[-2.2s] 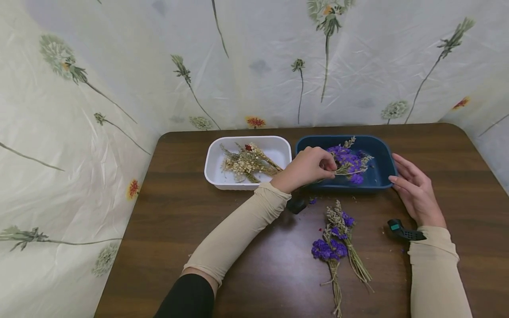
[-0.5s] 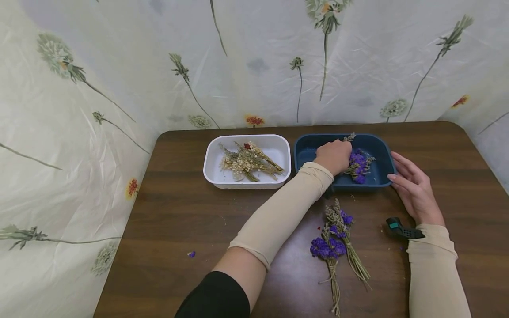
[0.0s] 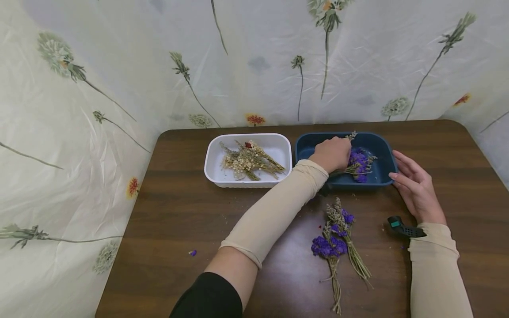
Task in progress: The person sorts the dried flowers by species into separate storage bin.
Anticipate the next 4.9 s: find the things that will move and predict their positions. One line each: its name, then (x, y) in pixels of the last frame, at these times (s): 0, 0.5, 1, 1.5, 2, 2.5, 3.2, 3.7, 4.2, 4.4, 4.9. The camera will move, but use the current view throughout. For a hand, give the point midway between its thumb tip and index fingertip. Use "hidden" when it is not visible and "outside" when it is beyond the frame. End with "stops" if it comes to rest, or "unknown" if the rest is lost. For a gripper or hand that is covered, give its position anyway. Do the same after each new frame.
purple dried flower bunch with thin stems: (332, 255) (332, 255) (332, 255) (332, 255) (332, 255) (333, 255) (305, 239) (300, 232) (298, 232) (298, 231) (295, 226)
left hand: (350, 160) (359, 161) (343, 178) (333, 221) (338, 265) (337, 270) (305, 244) (302, 233) (300, 230) (299, 229) (297, 225)

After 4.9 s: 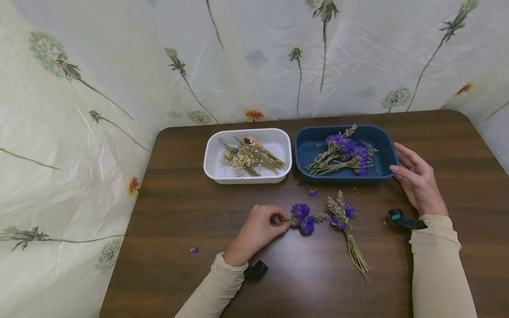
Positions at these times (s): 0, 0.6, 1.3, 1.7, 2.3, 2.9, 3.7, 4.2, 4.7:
purple dried flower bunch with thin stems: (296, 222) (304, 208) (329, 179) (350, 161) (356, 156) stops
left hand: (298, 221) (304, 209) (327, 181) (343, 165) (354, 156) (354, 157) (357, 159) (357, 155) (363, 155)

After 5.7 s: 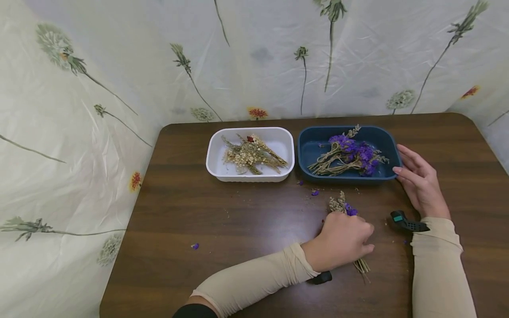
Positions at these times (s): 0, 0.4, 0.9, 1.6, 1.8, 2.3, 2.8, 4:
purple dried flower bunch with gray sprigs: (343, 211) (345, 218) (336, 222) (336, 220) (336, 220) (340, 217) (346, 197) (355, 155)
left hand: (371, 241) (356, 240) (329, 227) (335, 216) (335, 217) (339, 215) (343, 197) (354, 154)

